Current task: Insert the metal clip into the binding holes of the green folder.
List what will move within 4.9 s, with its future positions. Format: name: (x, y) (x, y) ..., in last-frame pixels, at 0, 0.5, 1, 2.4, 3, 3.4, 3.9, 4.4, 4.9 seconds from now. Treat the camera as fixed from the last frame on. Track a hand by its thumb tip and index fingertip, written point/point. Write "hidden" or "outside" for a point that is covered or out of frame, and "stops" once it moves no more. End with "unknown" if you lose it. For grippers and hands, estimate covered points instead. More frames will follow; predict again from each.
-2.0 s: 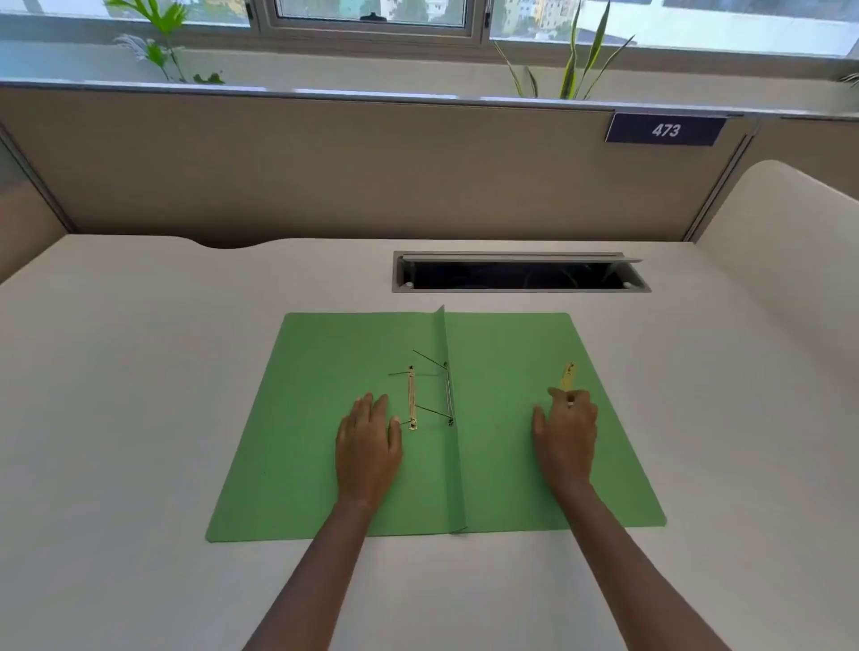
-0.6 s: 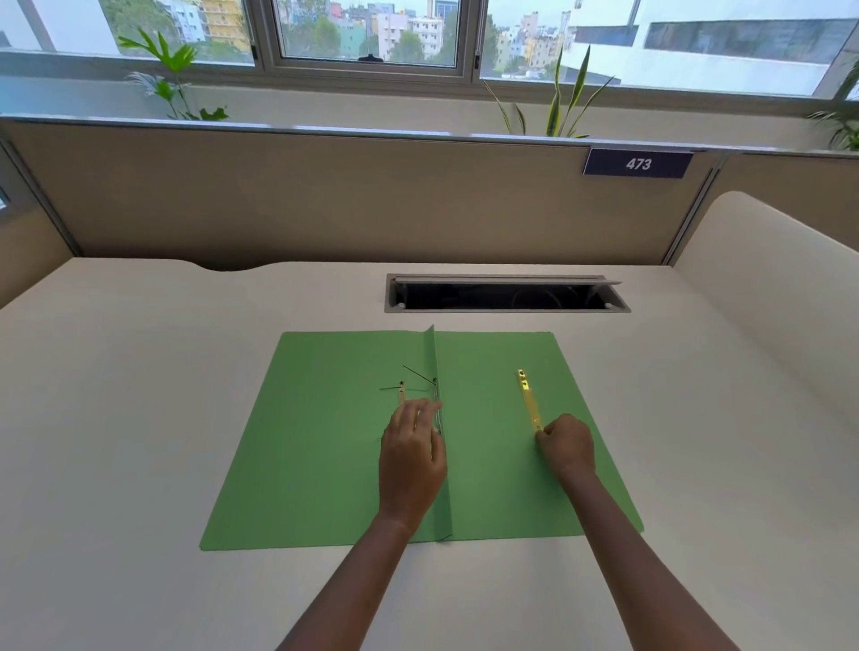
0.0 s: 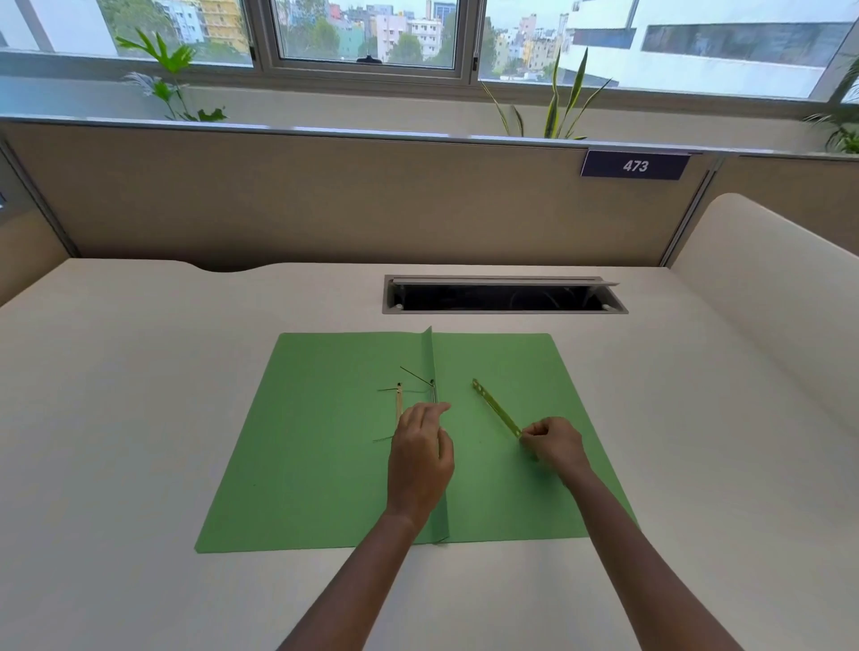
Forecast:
gold metal clip bar: (499, 411) (423, 389) (428, 386) (429, 395) (424, 394) (425, 396) (433, 412) (440, 418) (440, 419)
left hand: (438, 427)/(446, 401) (415, 385)/(427, 389) (393, 364)/(403, 367) (414, 431)/(422, 424) (424, 419)/(429, 420) (424, 422)/(427, 421) (426, 419)/(429, 395) (431, 426)/(441, 411) (426, 418)/(433, 402)
right hand: (526, 441)/(519, 445) (446, 413)/(437, 413) (434, 399)/(431, 402) (439, 406)/(439, 411) (428, 403)/(428, 409) (429, 403)/(429, 409) (429, 424)/(440, 422) (449, 389)/(448, 385) (444, 387)/(445, 383)

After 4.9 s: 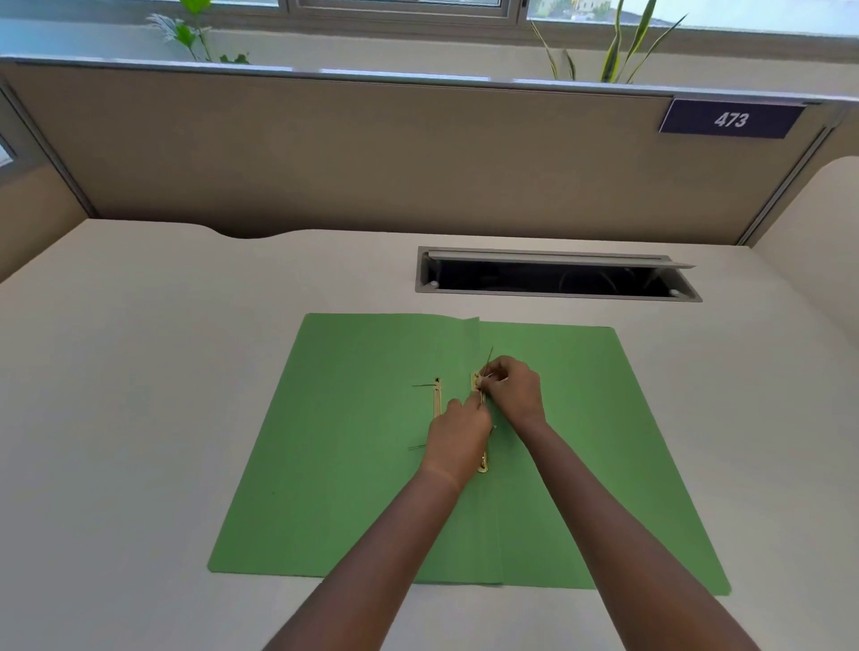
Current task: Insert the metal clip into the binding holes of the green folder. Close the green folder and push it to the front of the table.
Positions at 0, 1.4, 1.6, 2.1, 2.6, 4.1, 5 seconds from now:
green paper folder: (467, 446) (467, 446) (467, 446) (467, 446) (467, 446) (471, 449) (585, 473)
left hand: (465, 419)/(473, 400) (472, 431)/(477, 409) (469, 427)/(477, 410) (476, 434)/(477, 407) (475, 432)/(476, 407) (285, 424)/(257, 427) (530, 359)/(544, 354)
right hand: (485, 382)/(486, 378) (495, 445)/(488, 433) (481, 445)/(480, 439) (490, 463)/(487, 454) (476, 520)/(471, 492) (530, 468)/(539, 428) (674, 337)/(613, 355)

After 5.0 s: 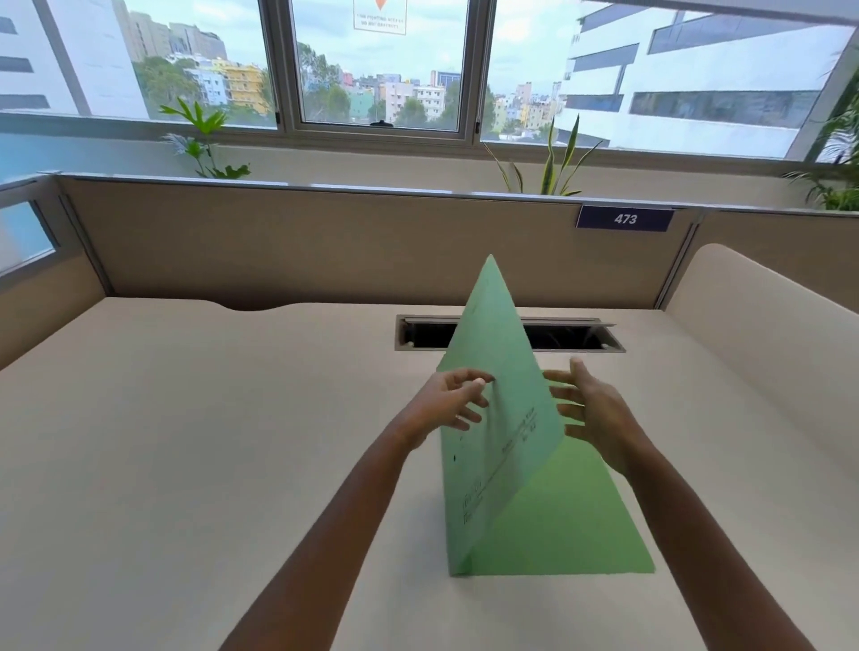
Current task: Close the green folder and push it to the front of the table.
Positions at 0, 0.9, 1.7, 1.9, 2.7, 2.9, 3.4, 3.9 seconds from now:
green paper folder: (517, 450) (532, 464) (493, 395) (463, 391) (351, 344) (343, 341) (335, 340) (331, 339)
left hand: (480, 381)/(491, 381) (465, 464)/(458, 463) (414, 390)/(424, 391) (388, 401)/(398, 394) (273, 388)/(278, 381) (268, 379)/(272, 373) (263, 379)/(264, 372) (292, 374)/(279, 360)
right hand: (573, 360)/(538, 378) (571, 503)/(590, 473) (576, 465)/(564, 465) (544, 451)/(535, 446) (410, 381)/(411, 379) (399, 376)/(401, 377) (388, 371)/(394, 376) (425, 372)/(437, 377)

